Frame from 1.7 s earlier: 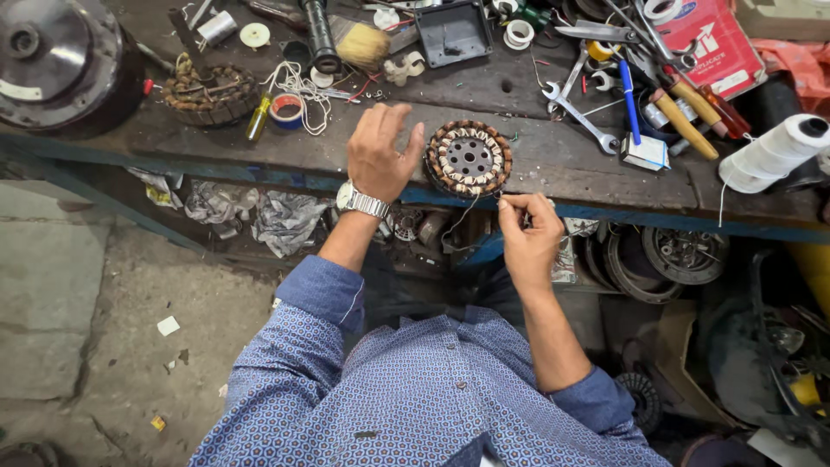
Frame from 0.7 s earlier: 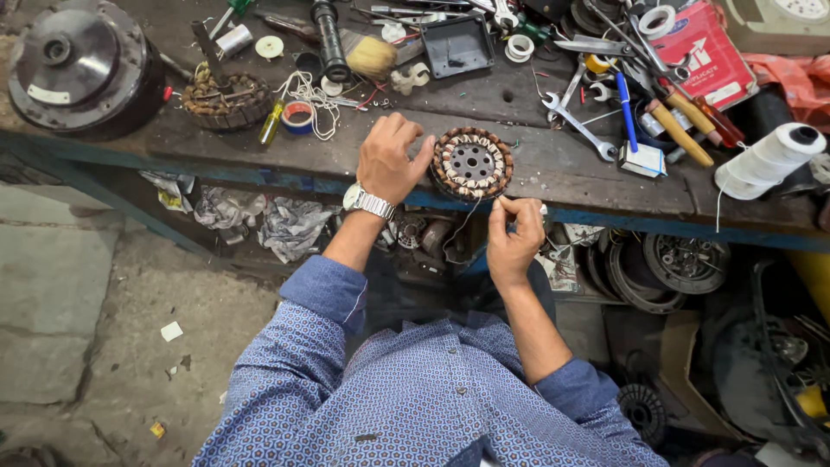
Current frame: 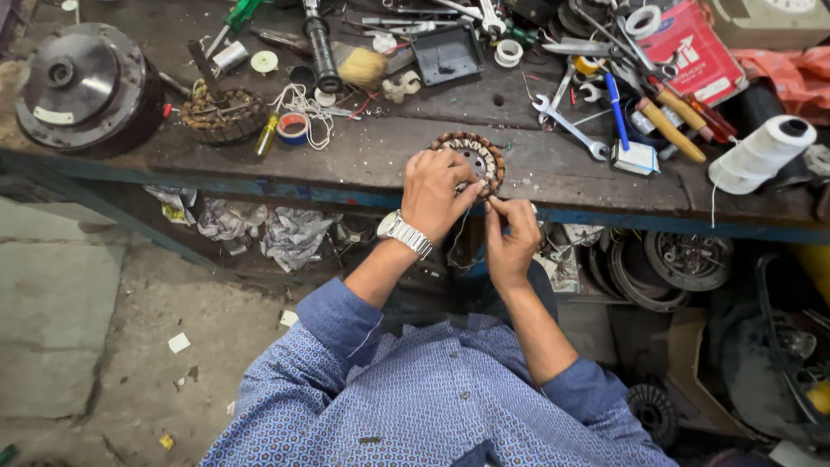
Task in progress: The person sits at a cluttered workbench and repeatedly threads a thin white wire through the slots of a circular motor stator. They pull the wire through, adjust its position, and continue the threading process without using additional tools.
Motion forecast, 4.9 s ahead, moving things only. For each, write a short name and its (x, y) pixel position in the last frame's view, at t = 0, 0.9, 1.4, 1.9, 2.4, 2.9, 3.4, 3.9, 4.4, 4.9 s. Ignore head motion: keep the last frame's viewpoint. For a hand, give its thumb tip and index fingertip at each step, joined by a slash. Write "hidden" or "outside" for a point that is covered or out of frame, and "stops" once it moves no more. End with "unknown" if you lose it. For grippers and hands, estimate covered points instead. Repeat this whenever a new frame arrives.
thin white thread: (458, 236) (427, 242) (436, 263) (405, 255) (419, 266) (432, 259) (464, 279) (480, 246) (456, 237) (462, 224)
round stator with copper and white windings: (472, 161) (472, 161) (472, 161) (472, 161) (460, 169) (454, 155) stops
left hand: (479, 187)/(472, 185) (359, 201)/(370, 216) (412, 329)/(408, 340) (335, 298)/(351, 323) (377, 306)/(382, 329) (418, 293)/(418, 312) (412, 306)/(399, 334) (416, 296)/(404, 322) (424, 308)/(402, 322) (373, 313)/(355, 310)
right hand: (489, 206)/(493, 201) (463, 261)/(466, 249) (503, 242)/(498, 235) (495, 209)/(514, 175) (467, 219)/(493, 154) (455, 227)/(477, 208) (545, 238)/(505, 233) (488, 274)/(480, 256) (482, 231)/(465, 243) (454, 246)/(453, 247)

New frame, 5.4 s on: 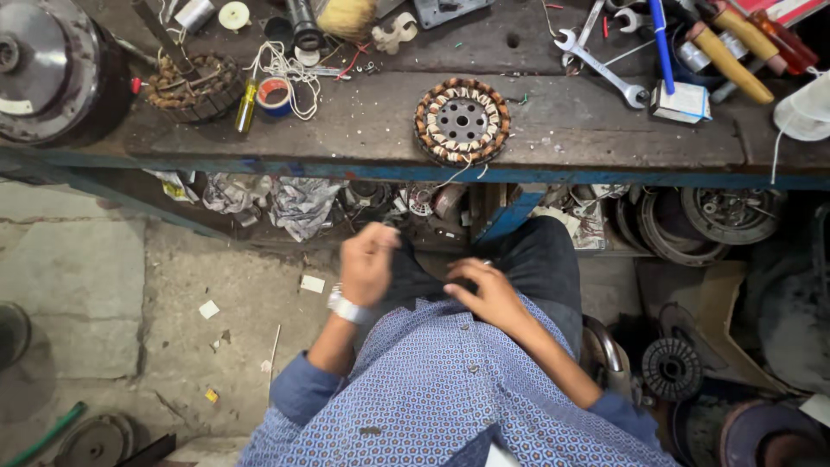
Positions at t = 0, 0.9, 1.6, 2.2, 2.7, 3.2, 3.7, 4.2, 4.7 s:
thin white thread: (434, 192) (461, 223) (452, 237) (445, 239) (450, 245) (458, 257) (443, 205) (452, 210) (473, 233)
left hand: (390, 234)/(394, 244) (470, 238)/(467, 237) (452, 242)/(454, 247) (436, 229)/(436, 234) (442, 240)/(445, 245) (450, 253)/(449, 263) (473, 265)/(473, 252) (456, 251)/(454, 245) (419, 182)/(414, 179)
right hand: (448, 289)/(450, 276) (478, 260)/(476, 257) (458, 269)/(458, 254) (484, 258)/(484, 260) (492, 252)/(492, 257) (528, 237)/(527, 239) (484, 260)/(481, 259) (487, 259)/(483, 255) (517, 243)/(519, 243)

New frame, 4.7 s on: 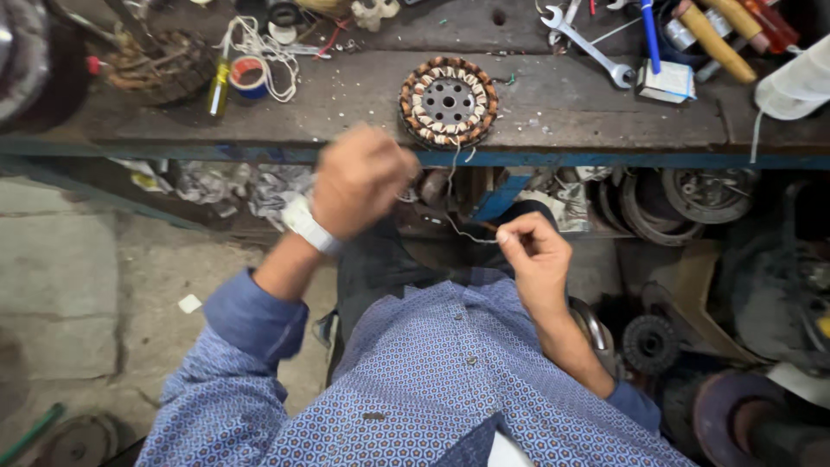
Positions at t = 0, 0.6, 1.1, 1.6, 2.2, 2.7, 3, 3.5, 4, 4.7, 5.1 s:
thin white thread: (456, 226) (442, 216) (433, 214) (439, 207) (444, 190) (445, 197) (440, 206) (446, 200) (446, 196) (442, 191) (451, 176)
left hand: (403, 174)/(397, 170) (345, 82)/(332, 104) (341, 82)/(328, 107) (341, 79)/(327, 106) (340, 77)/(327, 104) (343, 80)/(329, 104) (342, 82)/(328, 106) (343, 80)/(327, 104) (344, 81)/(329, 103) (341, 77)/(326, 101) (433, 181)/(419, 188)
right hand: (501, 236)/(502, 236) (508, 190)/(511, 189) (506, 180)/(510, 183) (483, 185)/(490, 186) (469, 180)/(477, 184) (467, 170)/(474, 168) (465, 156)/(478, 132) (463, 154)/(462, 125) (458, 144)/(458, 143) (455, 132)/(458, 115) (462, 119)/(466, 114)

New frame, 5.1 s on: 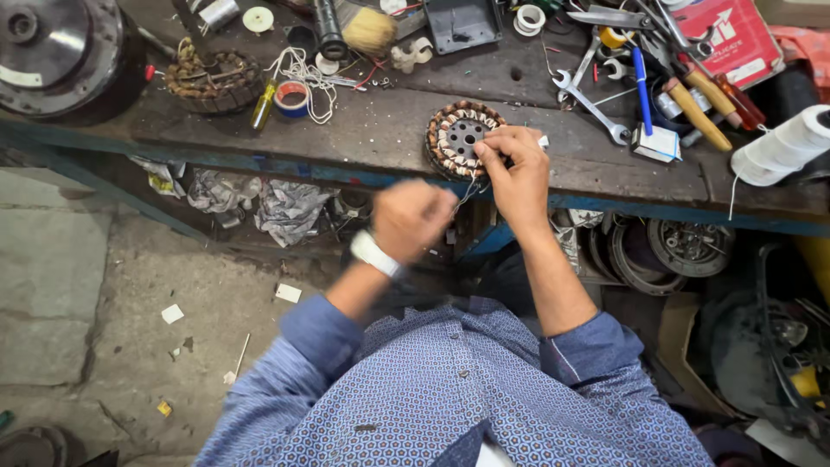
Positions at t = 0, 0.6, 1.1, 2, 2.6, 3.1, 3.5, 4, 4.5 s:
thin white thread: (467, 197) (477, 189) (479, 205) (487, 215) (526, 214) (489, 223) (486, 226) (486, 229) (494, 237)
left hand: (451, 199)/(437, 205) (478, 205)/(483, 211) (487, 235)/(488, 241) (501, 245)/(509, 257) (514, 357)/(517, 360) (487, 269)/(481, 259) (468, 191)/(479, 166) (463, 182)/(467, 169) (460, 185)/(462, 169)
right hand: (480, 148)/(483, 144) (483, 144)/(485, 140) (503, 139)/(500, 140) (488, 293)/(487, 308) (585, 231)/(565, 247) (505, 251)/(493, 255) (496, 262)/(486, 258) (495, 267)/(487, 256) (516, 246)/(504, 255)

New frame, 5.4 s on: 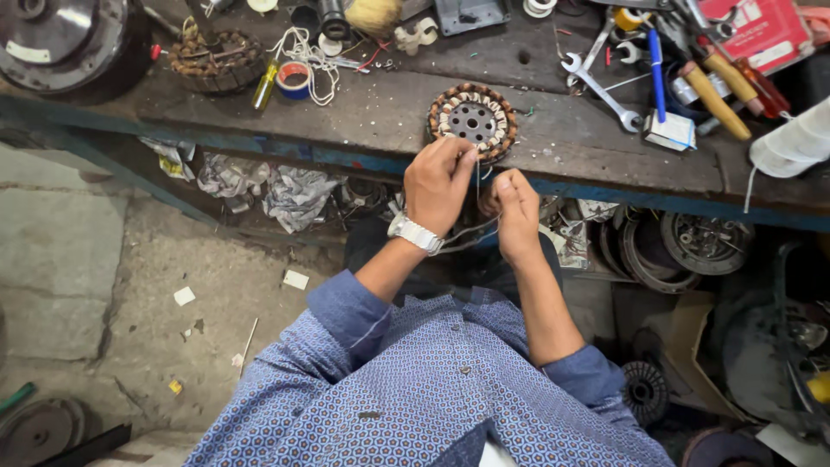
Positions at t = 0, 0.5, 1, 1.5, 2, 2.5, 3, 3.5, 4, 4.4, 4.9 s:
thin white thread: (475, 221) (482, 177) (492, 190) (481, 226) (476, 237) (455, 224) (467, 212) (469, 210) (456, 214) stops
left hand: (474, 152)/(470, 152) (507, 210)/(506, 202) (481, 187)/(472, 189) (501, 187)/(488, 186) (494, 177)/(483, 177) (472, 159)/(476, 144) (471, 166)/(476, 154) stops
right hand: (504, 177)/(497, 196) (496, 211)/(483, 206) (508, 207)/(511, 202) (504, 213)/(521, 190) (498, 213)/(501, 204) (515, 204)/(515, 199) (510, 196)/(507, 193) (512, 188)/(512, 184) (511, 196)/(516, 192) (508, 190)/(511, 189) (515, 186)/(518, 183)

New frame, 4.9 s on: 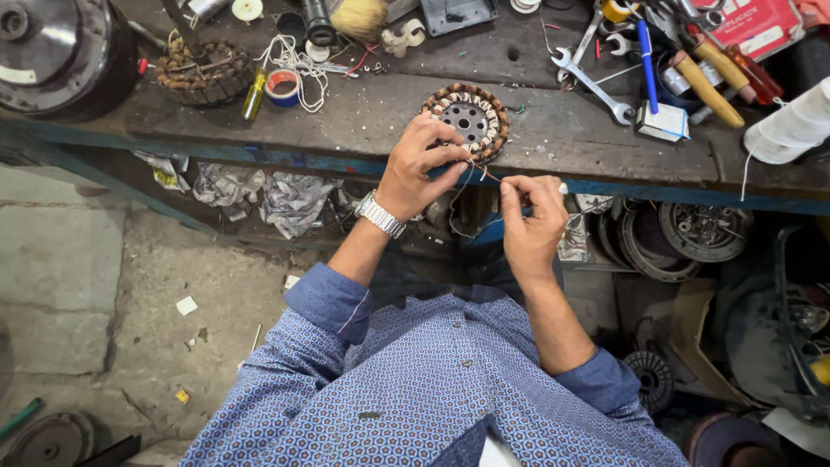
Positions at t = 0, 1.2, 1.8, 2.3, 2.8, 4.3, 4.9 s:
thin white thread: (454, 214) (458, 213) (461, 203) (467, 199) (467, 278) (499, 209) (485, 199)
left hand: (462, 166)/(463, 155) (461, 156)/(462, 141) (474, 144)/(469, 139) (477, 152)/(470, 148) (453, 202)/(446, 202) (463, 207)/(468, 185) outside
right hand: (504, 185)/(507, 183) (484, 184)/(487, 182) (486, 174)/(489, 170) (484, 186)/(488, 181) (490, 276)/(511, 256) (553, 205)/(545, 233) (518, 189)/(511, 211)

